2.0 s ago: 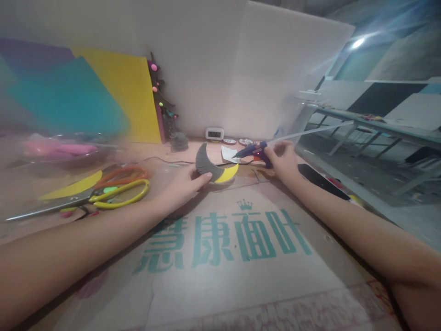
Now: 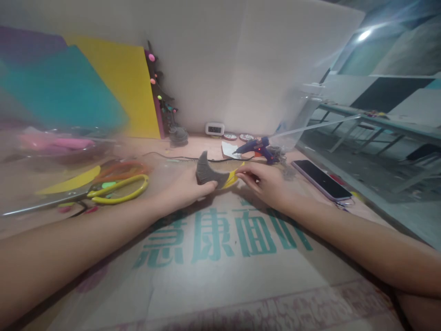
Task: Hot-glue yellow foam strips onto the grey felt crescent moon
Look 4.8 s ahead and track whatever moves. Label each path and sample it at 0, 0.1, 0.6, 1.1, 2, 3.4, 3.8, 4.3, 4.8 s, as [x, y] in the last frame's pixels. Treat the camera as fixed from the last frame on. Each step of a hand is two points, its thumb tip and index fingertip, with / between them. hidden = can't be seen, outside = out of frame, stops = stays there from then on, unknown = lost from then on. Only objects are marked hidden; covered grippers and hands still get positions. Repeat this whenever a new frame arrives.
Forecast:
grey and yellow crescent moon: [213, 176] [213, 176] [213, 173] [221, 165] [220, 165] [223, 167] [222, 167] [222, 169] [223, 172]
left hand: [217, 184]/[212, 185] [216, 185]/[212, 184] [215, 183]/[213, 184] [217, 183]/[224, 160] [220, 181]/[221, 173] [219, 183]/[221, 177] [218, 182]/[221, 178] [216, 173]/[216, 170] [218, 177]/[217, 174]
right hand: [240, 175]/[237, 176] [239, 175]/[237, 175] [238, 178]/[235, 167] [237, 176]/[239, 183] [240, 178]/[237, 176] [247, 167]/[238, 162] [237, 177]/[237, 184] [234, 182]/[233, 187] [235, 181]/[234, 185]

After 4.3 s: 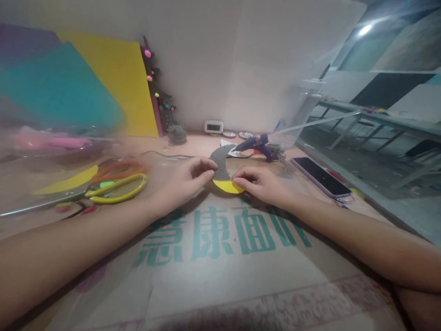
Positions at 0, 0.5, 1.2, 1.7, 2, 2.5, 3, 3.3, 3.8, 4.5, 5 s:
left hand: [215, 171]/[215, 168] [217, 175]/[216, 172] [218, 178]/[220, 171] [221, 181]/[215, 189] [219, 175]/[214, 184] [219, 173]/[215, 181] [217, 170]/[213, 177] [218, 172]/[218, 178] [220, 176]/[220, 170] [215, 169]/[212, 182] [218, 176]/[212, 180]
right hand: [233, 180]/[232, 185] [234, 179]/[233, 183] [230, 186]/[232, 187] [232, 182]/[232, 188] [237, 173]/[236, 176] [242, 174]/[234, 175] [237, 176]/[238, 179] [233, 183]/[236, 189] [234, 182]/[238, 190] [233, 182]/[234, 188] [233, 186]/[234, 192]

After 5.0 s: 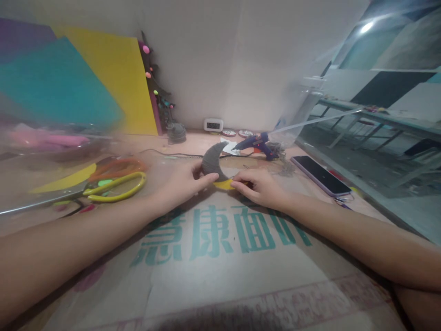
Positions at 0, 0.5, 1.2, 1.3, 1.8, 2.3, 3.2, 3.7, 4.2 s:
left hand: [218, 175]/[212, 179] [214, 174]/[218, 169] [215, 177]/[214, 145] [215, 180]/[220, 158] [218, 177]/[220, 165] [216, 176]/[220, 167] [215, 168]/[215, 168] [212, 164]/[214, 172] [209, 163]/[210, 167]
right hand: [232, 185]/[233, 191] [234, 176]/[237, 183] [234, 173]/[243, 185] [235, 173]/[243, 185] [234, 175]/[239, 186] [234, 175]/[239, 186] [233, 180]/[235, 187] [233, 182]/[235, 188] [234, 176]/[236, 181]

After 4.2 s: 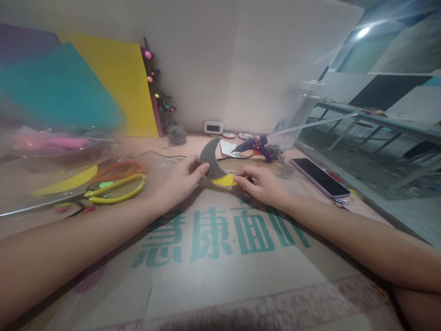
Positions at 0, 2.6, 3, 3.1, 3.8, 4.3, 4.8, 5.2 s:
blue hot glue gun: [252, 143] [252, 143] [252, 143] [252, 143] [252, 143] [253, 144] [257, 143] [283, 127]
right hand: [234, 178]/[236, 183] [313, 168]/[310, 164] [288, 173]/[279, 173] [278, 165]/[274, 171] [229, 183]/[226, 176] [270, 143]/[277, 149] [262, 154]/[263, 147] [271, 141]/[272, 150]

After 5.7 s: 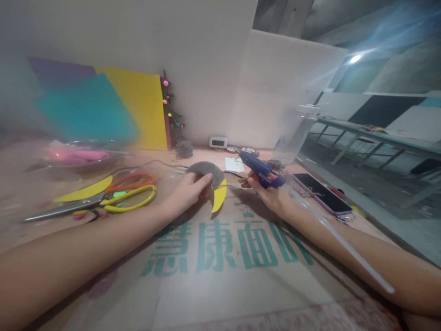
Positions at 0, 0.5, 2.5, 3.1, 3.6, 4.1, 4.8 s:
blue hot glue gun: [260, 169] [261, 194] hidden [246, 194] stops
left hand: [214, 175]/[208, 190] [210, 170]/[206, 179] [210, 171]/[208, 183] stops
right hand: [248, 178]/[247, 180] [244, 204]/[240, 201] unknown

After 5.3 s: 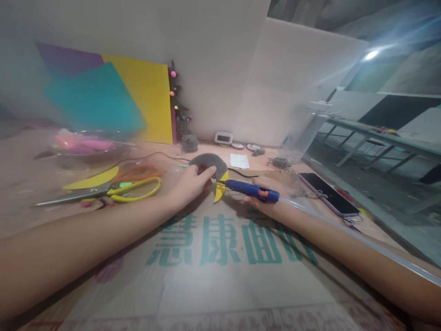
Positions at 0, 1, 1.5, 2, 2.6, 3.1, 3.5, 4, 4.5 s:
blue hot glue gun: [250, 190] [253, 187] hidden hidden [258, 179] [281, 154] [270, 155] [260, 156] [261, 155]

